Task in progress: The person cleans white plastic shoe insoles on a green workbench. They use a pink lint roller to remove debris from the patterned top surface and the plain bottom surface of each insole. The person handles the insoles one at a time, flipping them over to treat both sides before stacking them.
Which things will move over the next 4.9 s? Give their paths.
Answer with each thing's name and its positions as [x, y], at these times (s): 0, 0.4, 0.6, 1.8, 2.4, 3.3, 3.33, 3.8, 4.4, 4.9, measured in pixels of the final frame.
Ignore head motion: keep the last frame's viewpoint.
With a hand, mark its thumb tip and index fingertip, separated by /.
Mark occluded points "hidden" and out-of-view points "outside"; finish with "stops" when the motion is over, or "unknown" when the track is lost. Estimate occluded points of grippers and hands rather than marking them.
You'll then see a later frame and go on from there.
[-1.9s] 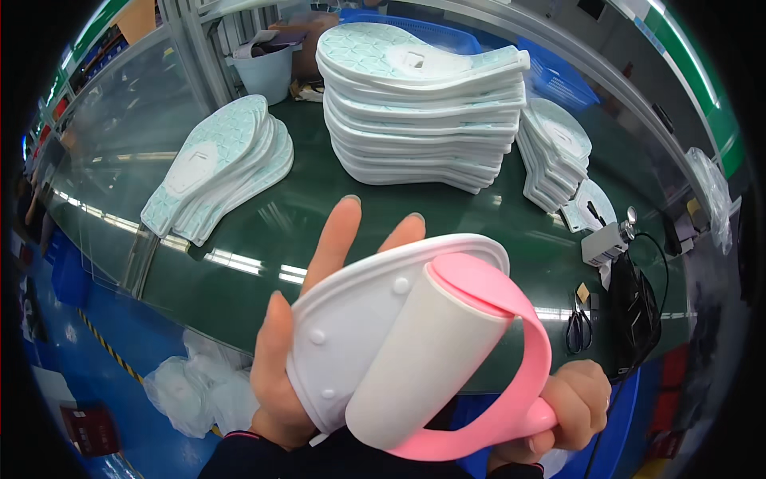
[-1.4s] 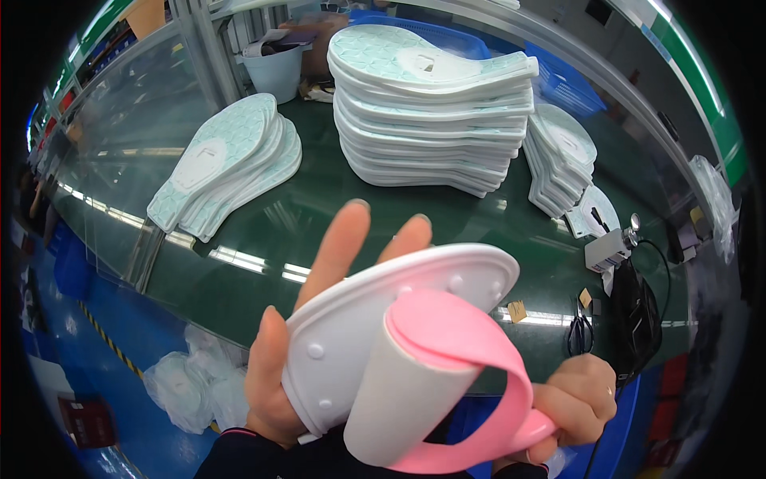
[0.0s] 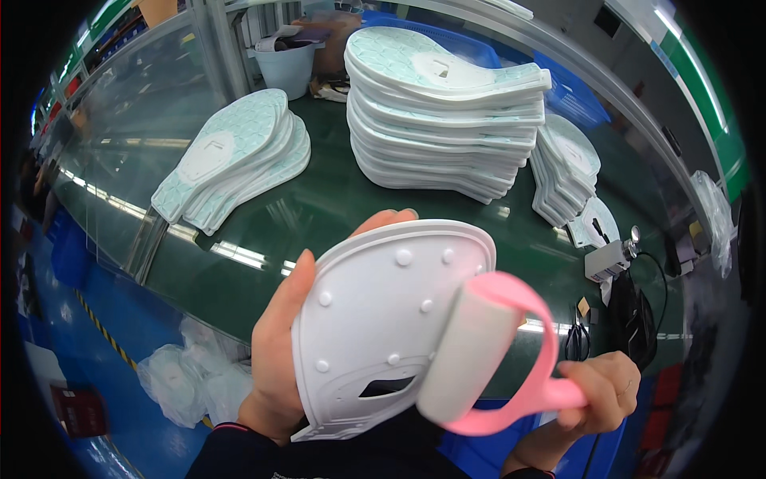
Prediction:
white insole with teal pattern: [383, 335] [394, 347] [398, 356] [408, 369] [425, 373] [420, 366] [419, 363] [424, 355] [416, 346] [419, 334]
pink lint roller: [497, 357] [576, 272] [573, 278] [574, 282] [574, 282] [574, 282] [574, 282] [574, 282] [619, 302] [563, 384]
left hand: [309, 249]/[395, 223] [277, 273]/[379, 235] [267, 286]/[384, 241] [295, 292]/[402, 271] [244, 331]/[393, 291] [291, 310]/[396, 278] [292, 305]/[395, 276] [292, 295]/[381, 266] [307, 286]/[393, 263] [290, 269]/[373, 241]
right hand: [546, 420]/[570, 365] [594, 300]/[582, 308] [584, 304]/[599, 289] [523, 327]/[535, 325] [462, 410]/[511, 401] [459, 400]/[492, 398] [475, 396]/[509, 392] [533, 314]/[555, 296] [613, 368]/[617, 349] [558, 428]/[588, 399]

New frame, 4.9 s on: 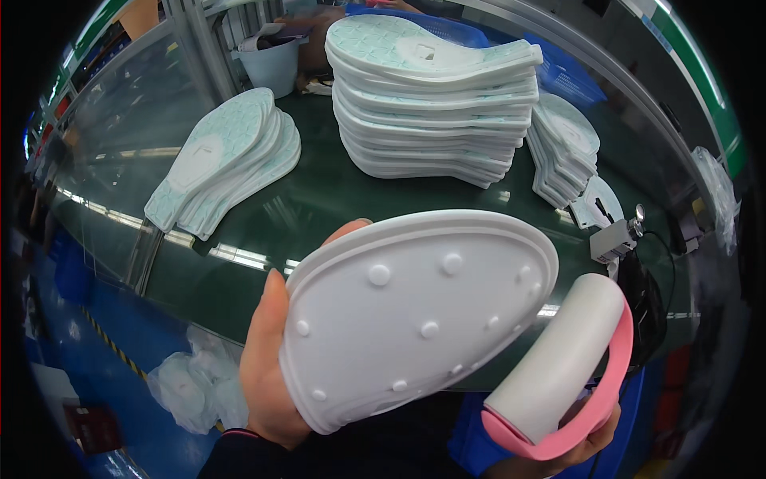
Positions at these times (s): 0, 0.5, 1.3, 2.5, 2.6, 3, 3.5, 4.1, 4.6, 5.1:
white insole with teal pattern: [407, 329] [403, 350] [434, 333] [535, 244] [534, 247] [511, 260] [472, 286] [464, 383] [470, 373] [440, 374]
pink lint roller: [569, 371] [613, 299] [566, 267] stops
left hand: [270, 271]/[351, 235] [256, 294]/[339, 255] [288, 258]/[363, 227] [443, 457]/[391, 323] [433, 430]/[387, 331] [429, 425]/[473, 396] [424, 368]/[417, 334] [414, 412]/[420, 416] [434, 414]/[445, 390] [427, 422]/[399, 334]
right hand: [567, 417]/[597, 384] [613, 358]/[618, 338] [448, 450]/[458, 363] [670, 233]/[579, 142] [684, 224]/[573, 141] [626, 215]/[562, 155] [532, 316]/[521, 261] [502, 407]/[552, 319] [471, 394]/[493, 373] [510, 374]/[522, 355]

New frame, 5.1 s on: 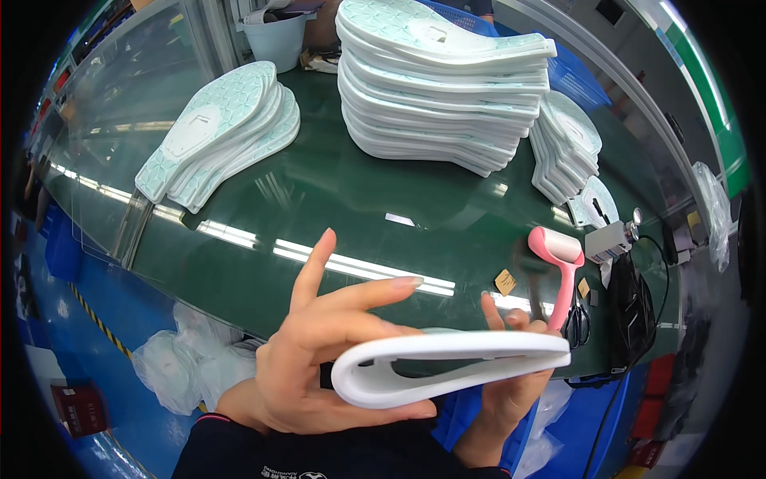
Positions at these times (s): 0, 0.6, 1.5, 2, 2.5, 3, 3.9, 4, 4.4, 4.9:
white insole with teal pattern: [437, 363] [442, 334] [484, 358] [419, 353] [452, 338] [459, 312] [450, 16] [440, 27] stops
white insole with teal pattern: [201, 121] [201, 121] [201, 121] [201, 121] [201, 121] [201, 121] [201, 121] [201, 121] [198, 127] [217, 102]
left hand: [426, 412]/[407, 316] [431, 392]/[449, 349] [389, 362]/[391, 349] [387, 327]/[387, 318] [417, 367]/[419, 351] [453, 373]/[440, 318] outside outside [265, 110]/[245, 87] [184, 82]/[190, 82]
right hand: [511, 366]/[522, 348] [482, 362]/[506, 348] [507, 383]/[555, 310] [459, 402]/[523, 329] [488, 352]/[484, 289] [526, 321]/[446, 285] [598, 48]/[588, 41] [596, 49]/[589, 43] [523, 224]/[521, 190] [448, 308]/[441, 278]

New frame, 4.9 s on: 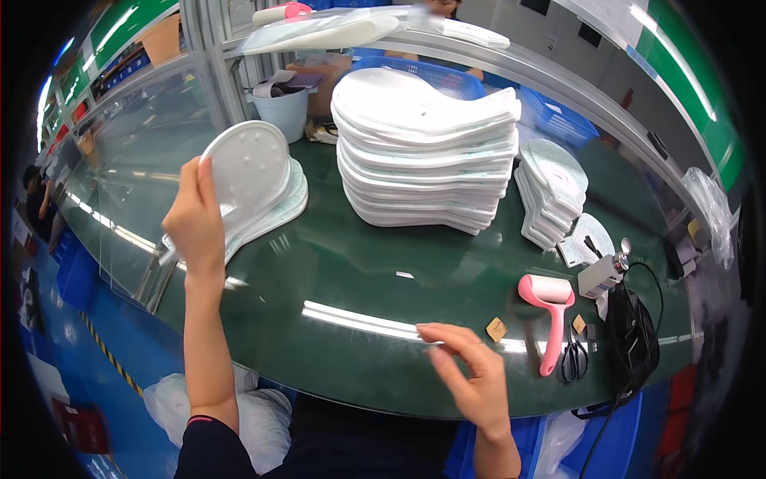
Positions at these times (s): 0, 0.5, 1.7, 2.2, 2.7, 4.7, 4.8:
white insole with teal pattern: [237, 180] [419, 325] [469, 351] [445, 361] [457, 362] [473, 357] [473, 357]
left hand: [210, 164]/[214, 162] [407, 388]/[414, 345] [403, 400]/[382, 336] [318, 354]/[379, 334] [309, 373]/[375, 357] [363, 396]/[377, 364] [361, 394]/[374, 364]
right hand: [435, 353]/[427, 329] [401, 422]/[424, 334] [487, 407]/[584, 368] [471, 428]/[563, 366] [522, 414]/[559, 354] [519, 412]/[572, 365] [526, 411]/[567, 362]

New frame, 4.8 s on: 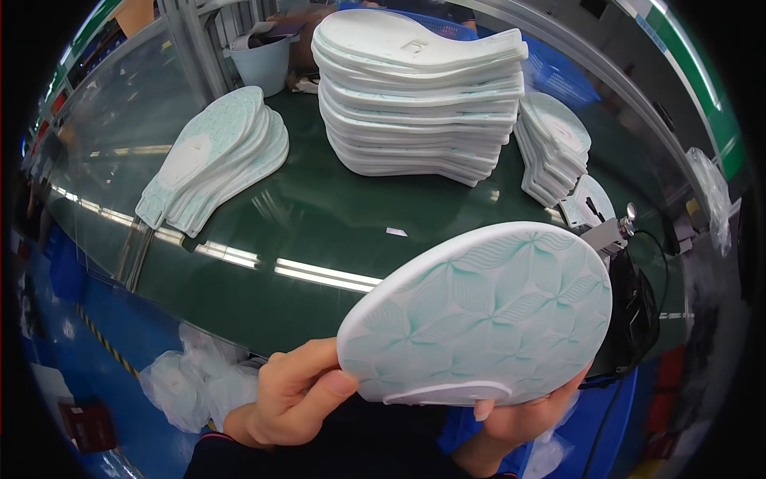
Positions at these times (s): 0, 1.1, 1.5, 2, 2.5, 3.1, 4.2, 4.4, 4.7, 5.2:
white insole with teal pattern: [478, 326] [403, 327] [410, 331] [381, 324] [395, 361] [426, 322] [452, 320] [456, 323] [457, 327] [449, 329]
pink lint roller: hidden [556, 262] [575, 316] [577, 269] [557, 262] [568, 268] stops
left hand: [345, 374]/[360, 337] [323, 347]/[390, 290] [316, 371]/[389, 307] [266, 316]/[356, 275] [263, 360]/[359, 316] [337, 380]/[346, 242] [326, 374]/[311, 288] [321, 375]/[310, 295] [323, 388]/[314, 308] [313, 381]/[302, 310]
right hand: [536, 389]/[575, 331] [556, 297]/[571, 286] [594, 362]/[606, 328] [581, 316]/[581, 302] [561, 293]/[579, 277] [508, 382]/[489, 325] [511, 393]/[519, 327] [488, 403]/[511, 330] [493, 402]/[512, 336] [492, 396]/[506, 334]

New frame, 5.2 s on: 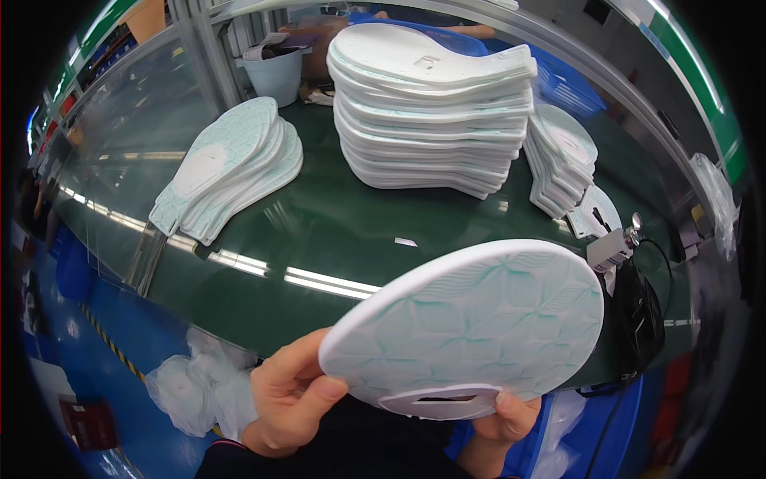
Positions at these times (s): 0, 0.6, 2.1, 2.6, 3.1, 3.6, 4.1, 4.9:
white insole with teal pattern: [462, 338] [430, 317] [519, 278] [375, 273] [415, 327] [422, 340] [506, 284] [506, 285]
left hand: [333, 387]/[324, 319] [277, 351]/[267, 283] outside/[418, 373] [428, 433]/[402, 279] [223, 333]/[354, 256] [263, 362]/[310, 262] [425, 449]/[424, 349] [408, 422]/[424, 385]
right hand: [501, 402]/[515, 342] [472, 399]/[481, 336] [655, 235]/[545, 171] [413, 380]/[412, 278] [522, 397]/[488, 311] [500, 388]/[454, 333] [645, 275]/[566, 203] [645, 226]/[551, 164]

